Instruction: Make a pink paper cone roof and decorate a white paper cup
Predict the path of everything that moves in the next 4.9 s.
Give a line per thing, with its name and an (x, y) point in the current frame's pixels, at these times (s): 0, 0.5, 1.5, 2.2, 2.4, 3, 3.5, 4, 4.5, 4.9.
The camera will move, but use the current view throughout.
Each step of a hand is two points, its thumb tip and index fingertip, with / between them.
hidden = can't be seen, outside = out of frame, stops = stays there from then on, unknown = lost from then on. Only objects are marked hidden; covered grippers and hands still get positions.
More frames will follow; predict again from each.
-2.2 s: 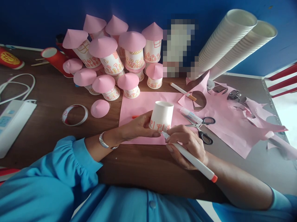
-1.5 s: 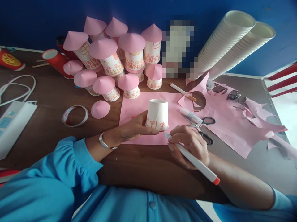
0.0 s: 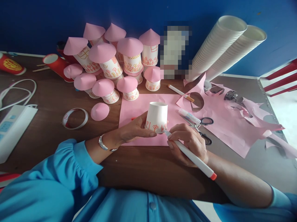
white paper cup with flower drawings: (157, 118) (157, 117) (156, 115) (156, 115) (156, 116) (153, 113) (152, 115) stops
white marker with red end: (191, 155) (188, 148) (199, 167) (191, 161) (193, 161) (184, 133) (192, 132) (187, 149) (168, 154) (167, 152)
left hand: (160, 136)/(163, 121) (161, 137)/(163, 117) (160, 137)/(160, 114) (161, 137)/(162, 115) (162, 138)/(162, 116) (153, 125)/(151, 106) (133, 117)/(135, 101) (126, 118)/(126, 115) (134, 121)/(135, 119) (146, 129)/(148, 105)
right hand: (170, 138)/(168, 140) (172, 136)/(166, 135) (175, 152)/(166, 142) (169, 144)/(170, 143) (173, 150)/(170, 143) (170, 129)/(169, 113) (180, 134)/(177, 116) (173, 146)/(168, 131) (160, 145)/(159, 149) (161, 143)/(159, 147)

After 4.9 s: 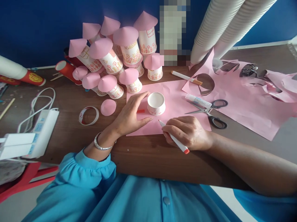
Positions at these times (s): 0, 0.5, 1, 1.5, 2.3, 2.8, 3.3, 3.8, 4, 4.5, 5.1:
white marker with red end: (174, 138) (176, 135) (174, 135) (177, 136) (172, 134) (173, 135) (180, 125) (177, 105) (173, 105) stops
red marker cap: (141, 111) (140, 112) (143, 116) (146, 118) (146, 118) (148, 122) (152, 121) (168, 90) stops
white marker with orange end: (182, 76) (182, 76) (182, 76) (182, 76) (182, 76) (182, 76) (182, 76) (182, 76) (182, 76) (177, 75) (156, 112)
left hand: (152, 119)/(151, 94) (139, 113)/(138, 113) (143, 117)/(141, 116) (148, 119)/(145, 118) (146, 119)/(145, 117) (149, 123)/(150, 122) (149, 123)/(153, 119) (153, 117)/(146, 93) (155, 118)/(149, 96) (151, 115)/(147, 97) (141, 126)/(138, 94)
right hand: (168, 130)/(167, 134) (167, 128)/(164, 130) (166, 128)/(164, 130) (167, 131)/(164, 132) (163, 130)/(161, 130) (163, 133)/(160, 132) (165, 124)/(163, 124) (177, 103)/(167, 99) (179, 103)/(168, 99) (181, 76)/(181, 80) (167, 115)/(161, 112)

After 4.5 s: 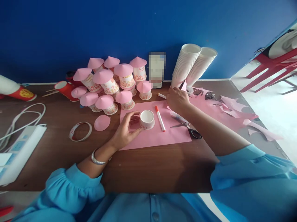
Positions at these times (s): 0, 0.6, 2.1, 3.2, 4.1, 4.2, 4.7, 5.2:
white marker with orange end: (163, 96) (147, 126) (138, 126) (181, 123) (174, 139) (165, 141) (167, 133) (169, 133)
left hand: (143, 128)/(140, 113) (135, 138)/(133, 112) (125, 123)/(128, 121) (149, 129)/(141, 106) (143, 110)/(152, 108) (143, 110)/(152, 108) (144, 109)/(153, 108) (145, 110)/(155, 109)
right hand: (166, 97)/(167, 100) (155, 128)/(151, 126) (164, 128)/(161, 126) (171, 120)/(167, 117) (161, 137)/(155, 136) (158, 139)/(153, 137) (158, 132)/(155, 129) (158, 129)/(156, 129)

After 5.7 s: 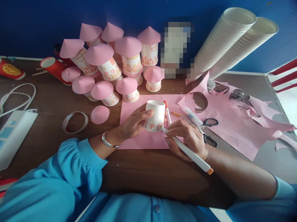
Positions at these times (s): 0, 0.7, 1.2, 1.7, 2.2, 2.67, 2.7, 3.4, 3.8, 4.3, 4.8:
left hand: (153, 109)/(165, 109) (153, 111)/(164, 110) (154, 111)/(166, 110) (154, 110)/(167, 108) (152, 108)/(166, 110) (152, 108)/(167, 113) (152, 108)/(167, 113) (152, 109)/(168, 111) (153, 108)/(167, 116) (154, 112)/(168, 108) (153, 110)/(168, 110)

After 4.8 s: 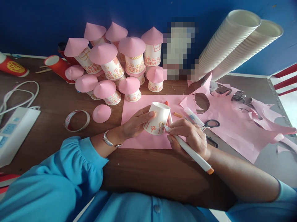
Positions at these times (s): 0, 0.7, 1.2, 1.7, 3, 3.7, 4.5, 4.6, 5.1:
white marker with orange end: (189, 150) (188, 151) (190, 150) (187, 154) (186, 154) (187, 153) (183, 153) (182, 156) (189, 153)
left hand: (156, 110)/(170, 110) (156, 109)/(168, 116) (154, 109)/(168, 110) (156, 110)/(169, 116) (158, 115)/(171, 110) (156, 111)/(168, 114) (151, 106)/(166, 107) (154, 110)/(166, 108) (155, 111)/(166, 110)
right hand: (169, 132)/(169, 135) (169, 134)/(168, 136) (171, 131)/(169, 134) (169, 135)/(167, 139) (167, 138)/(165, 141) (168, 135)/(167, 138) (163, 143)/(163, 142) (163, 146)/(162, 145) (169, 136)/(168, 139)

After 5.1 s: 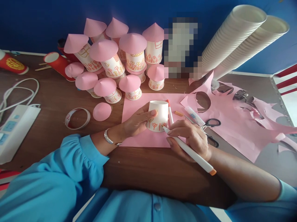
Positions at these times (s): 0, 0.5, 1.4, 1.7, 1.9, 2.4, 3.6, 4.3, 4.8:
left hand: (156, 109)/(167, 108) (159, 112)/(170, 106) (159, 114)/(171, 107) (158, 112)/(168, 109) (158, 112)/(169, 109) (158, 112)/(168, 108) (159, 111)/(169, 105) (161, 117)/(169, 103) (159, 115)/(169, 102)

